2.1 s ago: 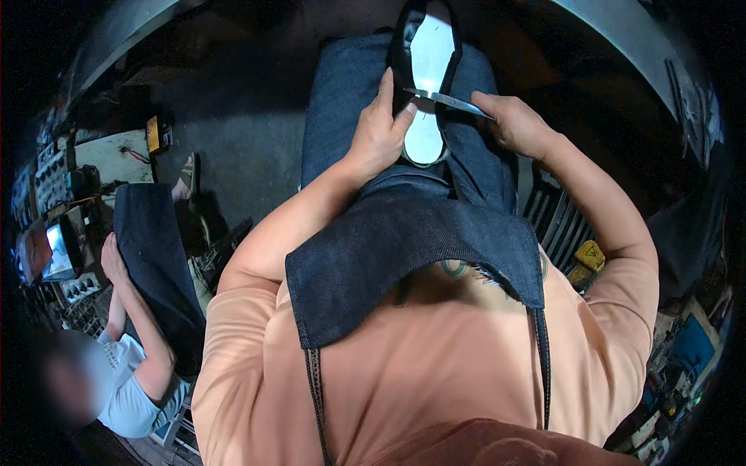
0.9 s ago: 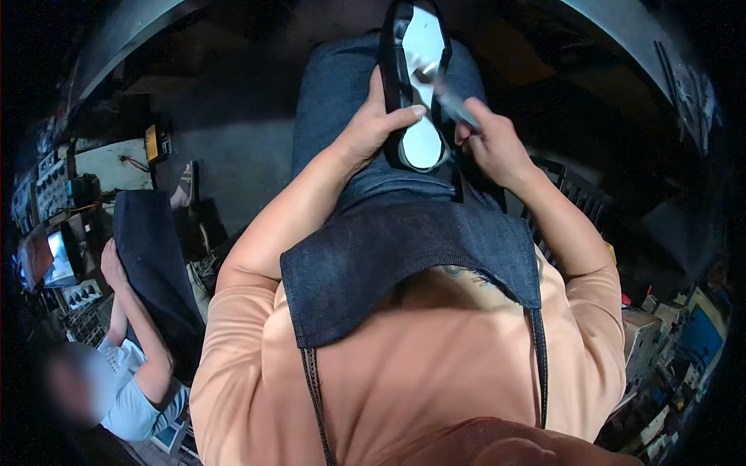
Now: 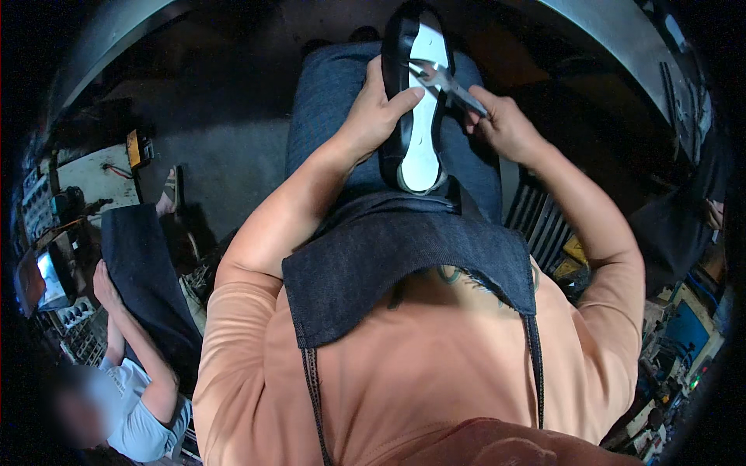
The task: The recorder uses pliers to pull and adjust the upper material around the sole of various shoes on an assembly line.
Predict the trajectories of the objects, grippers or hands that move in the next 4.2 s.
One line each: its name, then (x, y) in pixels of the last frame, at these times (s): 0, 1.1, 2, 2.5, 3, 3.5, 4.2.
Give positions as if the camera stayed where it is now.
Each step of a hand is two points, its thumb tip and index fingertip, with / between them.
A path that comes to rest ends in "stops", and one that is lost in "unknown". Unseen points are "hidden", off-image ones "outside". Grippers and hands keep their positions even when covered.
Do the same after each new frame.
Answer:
metal lasting pliers: (450, 86) (456, 65) (443, 118) (497, 151) (445, 114) (442, 113) (493, 59)
black shoe with white insole: (420, 103) (422, 104) (406, 99) (523, 15) hidden hidden hidden
left hand: (421, 92)/(400, 60) (407, 55)/(413, 55) (402, 73)/(403, 60) (595, 5)/outside unknown
right hand: (476, 113)/(476, 119) (465, 93)/(465, 92) (461, 144)/(461, 146) (490, 164)/(492, 165) (465, 142)/(470, 130) (457, 147)/(463, 128) (489, 110)/(491, 91)

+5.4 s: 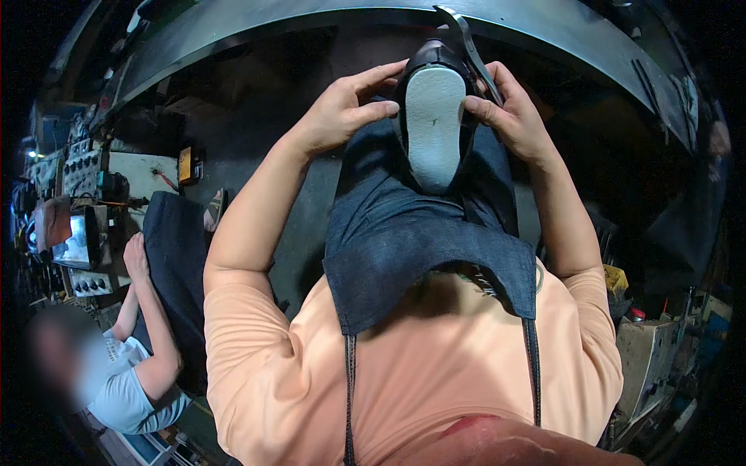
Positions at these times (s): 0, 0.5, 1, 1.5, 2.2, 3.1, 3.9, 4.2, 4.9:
metal lasting pliers: (472, 52) (479, 56) (475, 45) (497, 95) (476, 109) (482, 104) (472, 103) (472, 108) (484, 106)
left hand: (398, 113)/(405, 63) (406, 154)/(413, 106) (446, 108)/(442, 54) (440, 89)/(433, 50) (449, 88)/(444, 50) (449, 86)/(441, 48) (437, 84)/(428, 49) (435, 88)/(431, 52) (452, 88)/(447, 51)
right hand: (463, 105)/(476, 90) (469, 102)/(478, 83) (445, 113)/(475, 75) (504, 155)/(499, 132) (473, 147)/(478, 131) (485, 143)/(484, 134) (479, 156)/(474, 139) (466, 146)/(467, 135) (503, 155)/(492, 139)

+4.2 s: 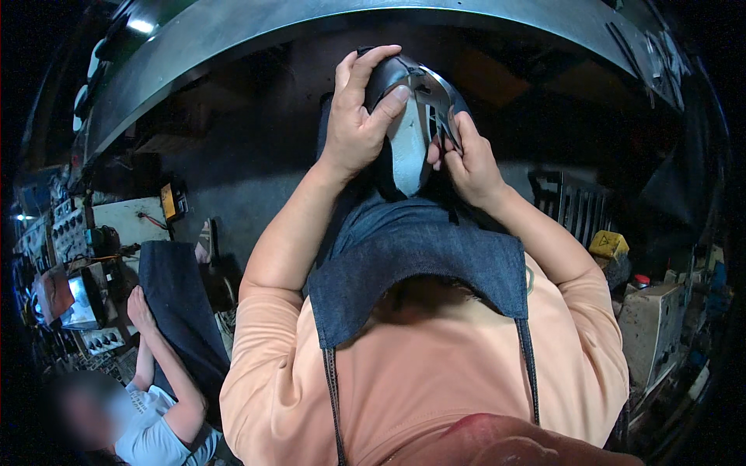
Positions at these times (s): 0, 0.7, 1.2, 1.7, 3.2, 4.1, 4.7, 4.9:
metal lasting pliers: (446, 105) (459, 105) (455, 105) (447, 107) (441, 81) (461, 100) (445, 106) (449, 140)
black shoe with white insole: (406, 128) (414, 125) (411, 126) (414, 125) (421, 118) (417, 121) (413, 123) (409, 126)
left hand: (403, 94)/(392, 53) (421, 92)/(410, 50) (420, 102)/(409, 52) (413, 101)/(405, 56) (407, 101)/(387, 84) (416, 90)/(387, 81) (421, 133)/(389, 96) (415, 162)/(378, 110)
right hand: (446, 146)/(445, 135) (486, 155)/(472, 141) (460, 144)/(460, 136) (440, 140)/(439, 132) (480, 101)/(465, 88) (489, 135)/(482, 129) (472, 135)/(468, 132) (482, 172)/(469, 167)

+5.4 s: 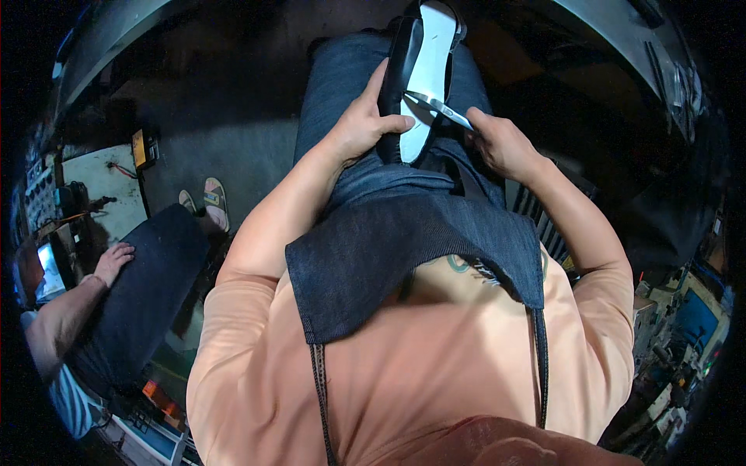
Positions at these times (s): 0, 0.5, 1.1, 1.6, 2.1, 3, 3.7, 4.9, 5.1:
metal lasting pliers: (443, 111) (464, 111) (444, 93) (488, 137) (581, 62) (456, 120) (443, 123) (445, 89) (449, 81)
black shoe with white insole: (422, 84) (420, 88) (420, 86) (429, 75) (476, 122) (425, 104) stops
left hand: (412, 125)/(392, 64) (413, 89)/(396, 62) (366, 68)/(399, 61) (411, 84)/(393, 68) (413, 168)/(416, 85) (422, 135)/(402, 88) (412, 127)/(381, 95) (422, 120)/(386, 78) (425, 122)/(387, 80)
right hand: (474, 136)/(471, 127) (485, 153)/(480, 139) (456, 128)/(455, 124) (453, 163)/(472, 150) (539, 136)/(567, 90) (489, 172)/(470, 150) (481, 149)/(468, 137) (464, 122)/(460, 122) (466, 115)/(461, 115)

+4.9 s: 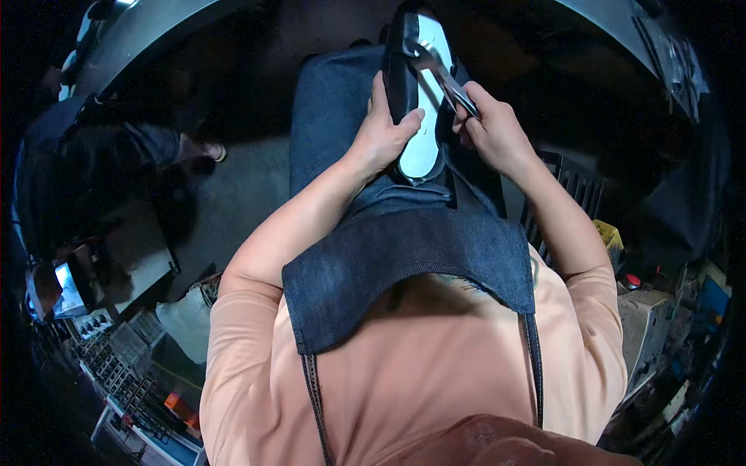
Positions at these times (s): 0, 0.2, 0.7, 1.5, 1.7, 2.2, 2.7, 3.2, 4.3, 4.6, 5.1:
metal lasting pliers: (443, 78) (446, 70) (447, 112) (510, 110) (486, 130) (447, 116) (456, 111) (451, 105) (407, 30) (429, 8) (443, 17)
black shoe with white insole: (418, 96) (424, 96) (426, 98) (405, 93) (443, 75) outside hidden hidden hidden hidden hidden
black shoe with white insole: hidden hidden hidden hidden hidden hidden hidden outside (416, 114) (390, 76) (387, 74)
left hand: (423, 113)/(383, 75) (426, 114)/(384, 77) (388, 89)/(394, 76) (407, 119)/(399, 80) (436, 128)/(434, 58) unknown
right hand: (467, 110)/(463, 110) (469, 103)/(463, 104) (479, 141)/(472, 131) (494, 156)/(500, 146) (481, 158)/(482, 142) (462, 159)/(464, 138) (472, 154)/(474, 134) (464, 148)/(467, 128) (414, 121)/(405, 62) (404, 79)/(437, 56) (430, 63)/(442, 55)

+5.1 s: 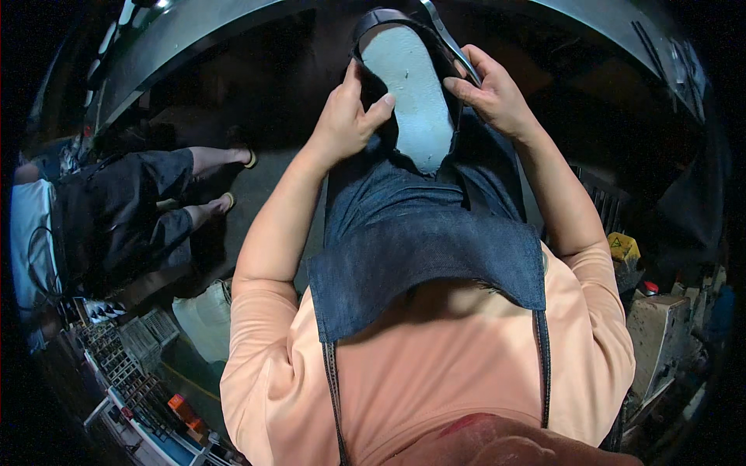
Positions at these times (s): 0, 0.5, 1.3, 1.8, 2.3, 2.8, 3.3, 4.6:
metal lasting pliers: (452, 44) (451, 52) (464, 44) (470, 19) (471, 82) (477, 76) (459, 79) (472, 81)
black shoe with white insole: (408, 96) (415, 100) (420, 100) (427, 106) (420, 103) (425, 102) (416, 107) (425, 106)
left hand: (394, 97)/(369, 52) (383, 80)/(374, 47) (386, 95)/(378, 49) (426, 62)/(420, 20) (408, 46)/(402, 17) (423, 49)/(409, 13) (418, 62)/(406, 20) (419, 59)/(413, 20)
right hand: (443, 85)/(453, 77) (449, 97)/(462, 91) (461, 96)/(476, 86) (438, 72)/(468, 51) (486, 147)/(478, 123) (498, 136)/(489, 117) (469, 125)/(465, 108) (493, 139)/(478, 123)

